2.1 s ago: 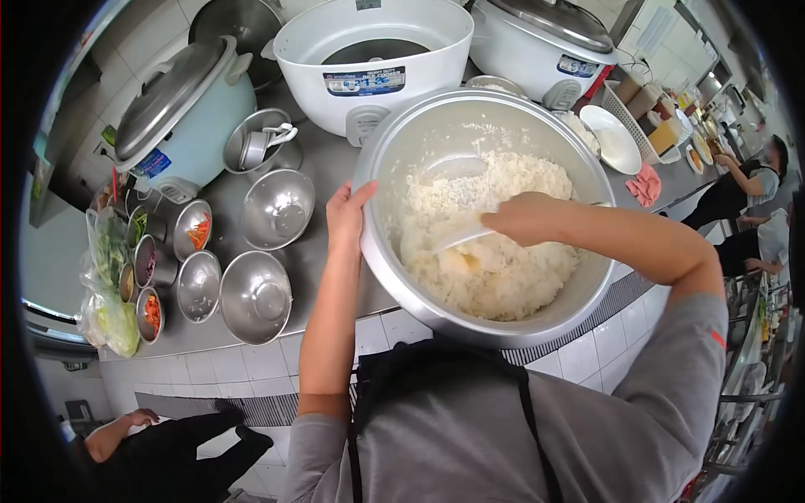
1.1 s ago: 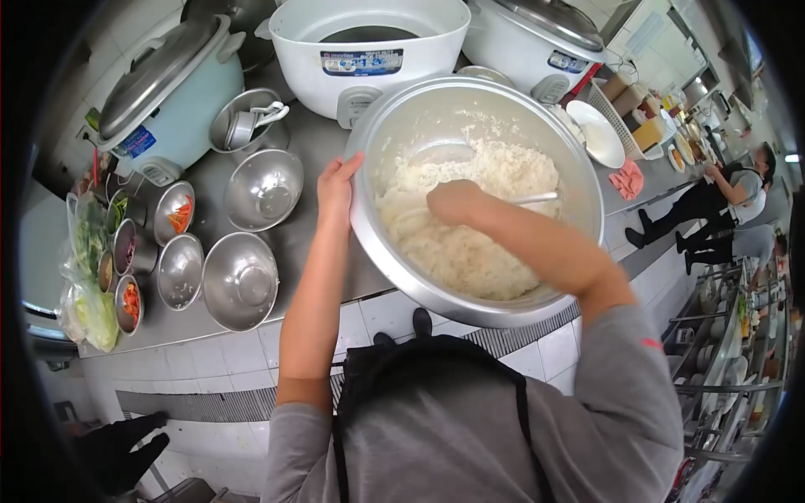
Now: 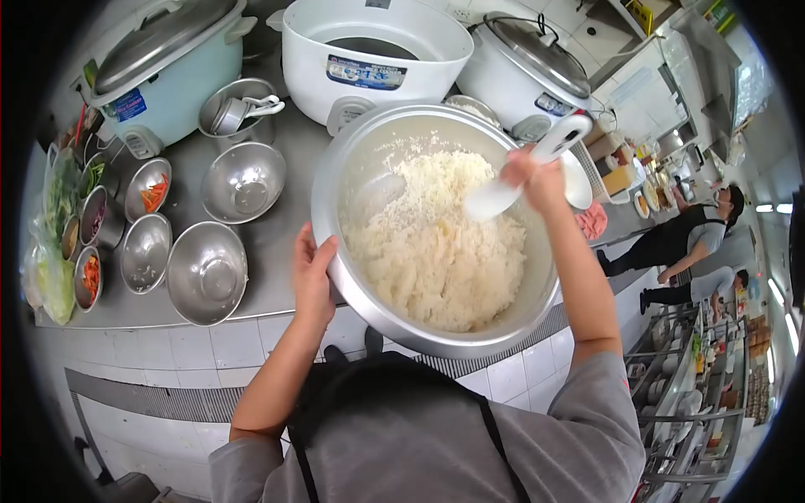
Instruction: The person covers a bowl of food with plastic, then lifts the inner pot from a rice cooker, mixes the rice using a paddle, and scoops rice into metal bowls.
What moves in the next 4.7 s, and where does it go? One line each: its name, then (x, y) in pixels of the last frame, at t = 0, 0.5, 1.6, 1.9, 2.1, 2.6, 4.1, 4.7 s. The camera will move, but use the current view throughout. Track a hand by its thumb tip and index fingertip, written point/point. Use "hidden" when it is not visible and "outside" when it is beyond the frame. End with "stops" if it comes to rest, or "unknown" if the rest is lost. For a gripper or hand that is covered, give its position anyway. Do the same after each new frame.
large metal inner pot of rice: (436, 229) (438, 212) (440, 210) (441, 211) (433, 213) (435, 222) stops
white plastic rice paddle: (516, 182) (502, 157) (513, 145) (524, 158) (489, 176) (456, 192) (437, 163) (487, 171)
left hand: (332, 235)/(317, 219) (357, 231)/(344, 217) (359, 225)/(346, 211) (358, 223)/(344, 209) (347, 220)/(335, 207) (347, 223)/(336, 212) (335, 215)/(323, 198) (336, 213)/(326, 195)
right hand: (505, 153)/(515, 168) (493, 142)/(492, 157) (504, 127)/(503, 141) (505, 150)/(509, 162) (462, 181)/(469, 175) (437, 177)/(436, 179) (417, 171)/(420, 168) (530, 130)/(535, 108)

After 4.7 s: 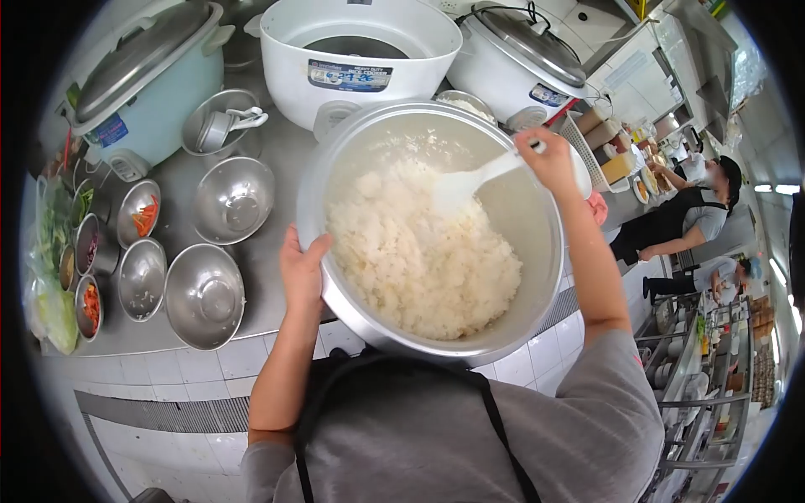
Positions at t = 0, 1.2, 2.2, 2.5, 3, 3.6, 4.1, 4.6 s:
large metal inner pot of rice: (430, 231) (431, 231) (432, 234) (425, 233) (421, 238) stops
white plastic rice paddle: (484, 174) (493, 185) (477, 259) (465, 251) (378, 183) (488, 206) (449, 297) (459, 288)
left hand: (328, 231)/(317, 212) (329, 231)/(319, 215) (327, 232)/(319, 216) (306, 189)/(299, 179) (317, 258)/(275, 228) (310, 259)/(264, 239) (321, 282)/(297, 258) (184, 331)/(169, 333)
right hand: (528, 129)/(532, 105) (498, 205)/(500, 186) (493, 260)/(490, 258) (492, 247)/(483, 239) (390, 185)/(380, 169) (490, 210)/(481, 205) (414, 295)/(402, 297) (434, 283)/(430, 289)

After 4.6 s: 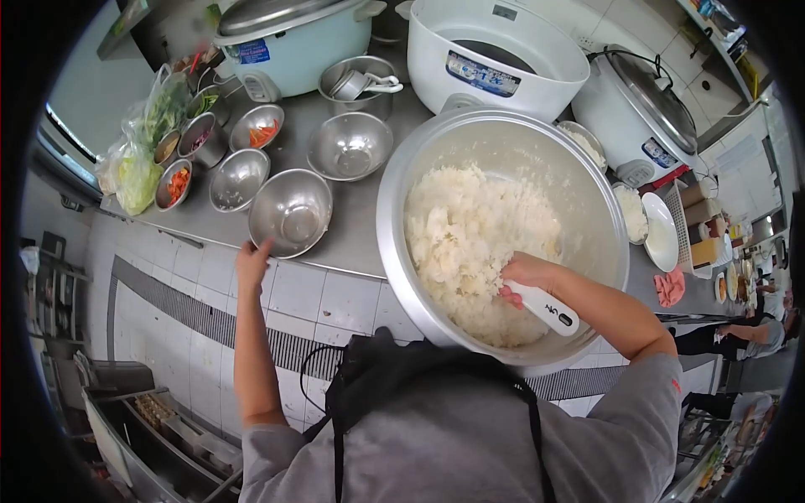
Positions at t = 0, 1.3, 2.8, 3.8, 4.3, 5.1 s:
white plastic rice paddle: (521, 292) (555, 235) (572, 218) (636, 244) (602, 179) (563, 203)
steel bowl: (291, 213) (487, 127) (517, 195) (510, 186) (497, 150) (278, 153)
left hand: (258, 234)/(243, 231) (448, 130)/(450, 137) (482, 187)/(484, 182) (470, 176)/(479, 170) (447, 155)/(451, 147) (277, 210)/(279, 206)
right hand: (500, 278)/(495, 282) (550, 230)/(549, 227) (592, 264)/(587, 223) (650, 271)/(642, 225) (581, 205)/(587, 181) (565, 219)/(570, 199)

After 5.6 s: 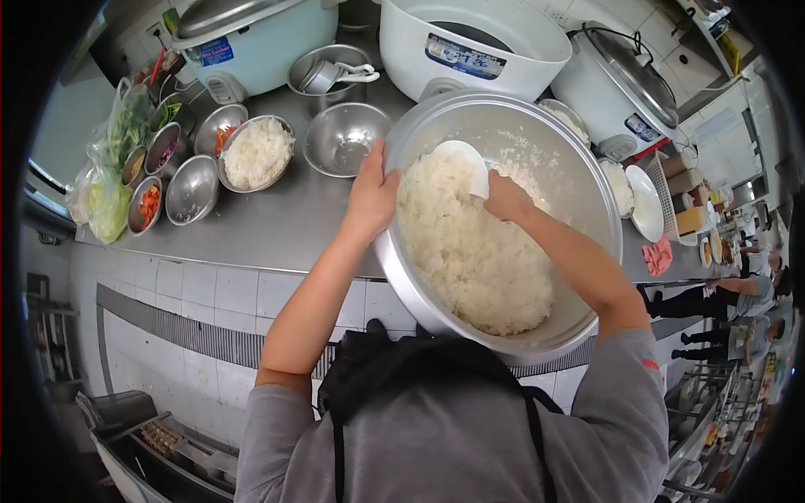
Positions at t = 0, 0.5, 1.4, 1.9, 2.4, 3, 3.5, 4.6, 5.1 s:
white plastic rice paddle: (478, 180) (491, 267) (587, 204) (547, 253) (526, 319) (621, 246) (566, 201) (576, 180) (655, 199)
steel bowl: (346, 138) (346, 138) (457, 136) (480, 134) (470, 133) (482, 167) (491, 176) (494, 180) (444, 101)
left hand: (396, 169)/(378, 140) (395, 165)/(378, 137) (409, 128)/(413, 133) (440, 135)/(446, 136) (436, 134)/(442, 137) (451, 158)/(455, 156) (457, 162)/(461, 155) (459, 160)/(462, 156) (374, 111)/(377, 102)
right hand: (495, 199)/(494, 183) (466, 258)/(468, 244) (579, 217)/(572, 182) (564, 270)/(558, 251) (497, 310)/(494, 296) (609, 261)/(595, 250) (570, 223)/(577, 194) (606, 198)/(572, 164) (637, 216)/(642, 199)

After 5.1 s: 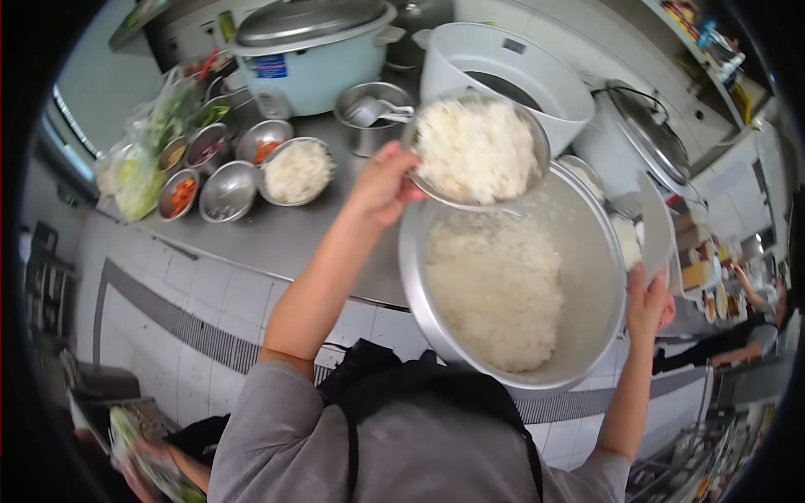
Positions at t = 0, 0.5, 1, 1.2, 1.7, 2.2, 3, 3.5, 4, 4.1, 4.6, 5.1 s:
white plastic rice paddle: (654, 249) (627, 252) (640, 255) (580, 314) (540, 367) (535, 334) (561, 326) (561, 322) (559, 319) (560, 320) (556, 317) (554, 312)
steel bowl: (477, 151) (378, 183) (395, 170) stops
left hand: (418, 153)/(421, 145) (354, 188)/(355, 185) (397, 262)/(400, 251) (441, 278)/(427, 259) (433, 276)/(417, 258) (250, 218)/(225, 231) (202, 194)/(196, 195) (202, 191)/(198, 192) (192, 189)/(189, 184) (212, 193)/(213, 183) (241, 231)/(238, 224) (227, 231)/(228, 227)
right hand: (637, 265)/(643, 250) (628, 267)/(637, 245) (636, 274)/(654, 252) (598, 315)/(600, 295) (525, 354)/(528, 344) (512, 325)/(519, 326) (549, 316)/(553, 316) (550, 314)/(555, 318) (544, 310)/(548, 306) (542, 311)/(547, 299) (542, 308)/(544, 308) (538, 304)/(540, 298)

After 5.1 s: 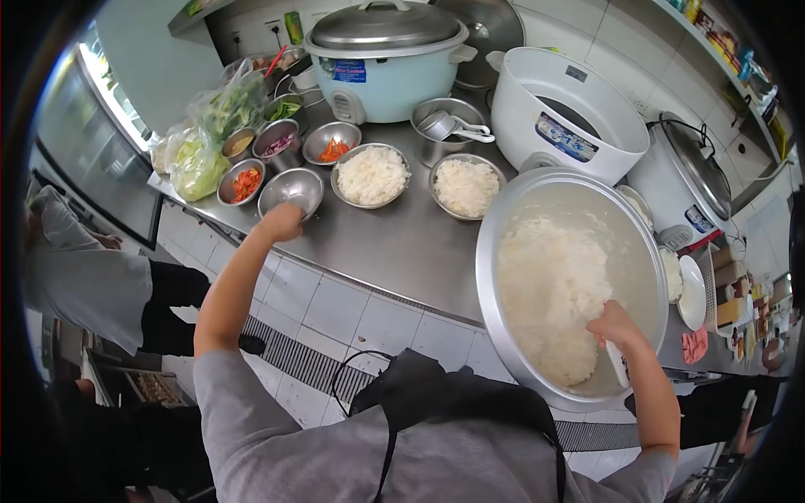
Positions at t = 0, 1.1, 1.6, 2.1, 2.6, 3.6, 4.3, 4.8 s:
white plastic rice paddle: (606, 332) (603, 325) (600, 322) (626, 309) (650, 268) (566, 346) (617, 243) (603, 272)
steel bowl: hidden (440, 260) (435, 266) (454, 195) (583, 255) (570, 201) (579, 243) (585, 249)
left hand: (295, 224)/(296, 221) (400, 248)/(381, 233) (398, 270)/(394, 269) (400, 183)/(389, 149) (567, 243)/(559, 227) (558, 202)/(549, 184) (561, 232)/(559, 215) (567, 234)/(568, 217)
right hand: (592, 323)/(594, 319) (589, 317)/(594, 312) (585, 314)/(587, 311) (616, 303)/(620, 300) (659, 296)/(664, 265) (558, 344)/(561, 340) (623, 266)/(628, 248) (620, 311)/(620, 285)

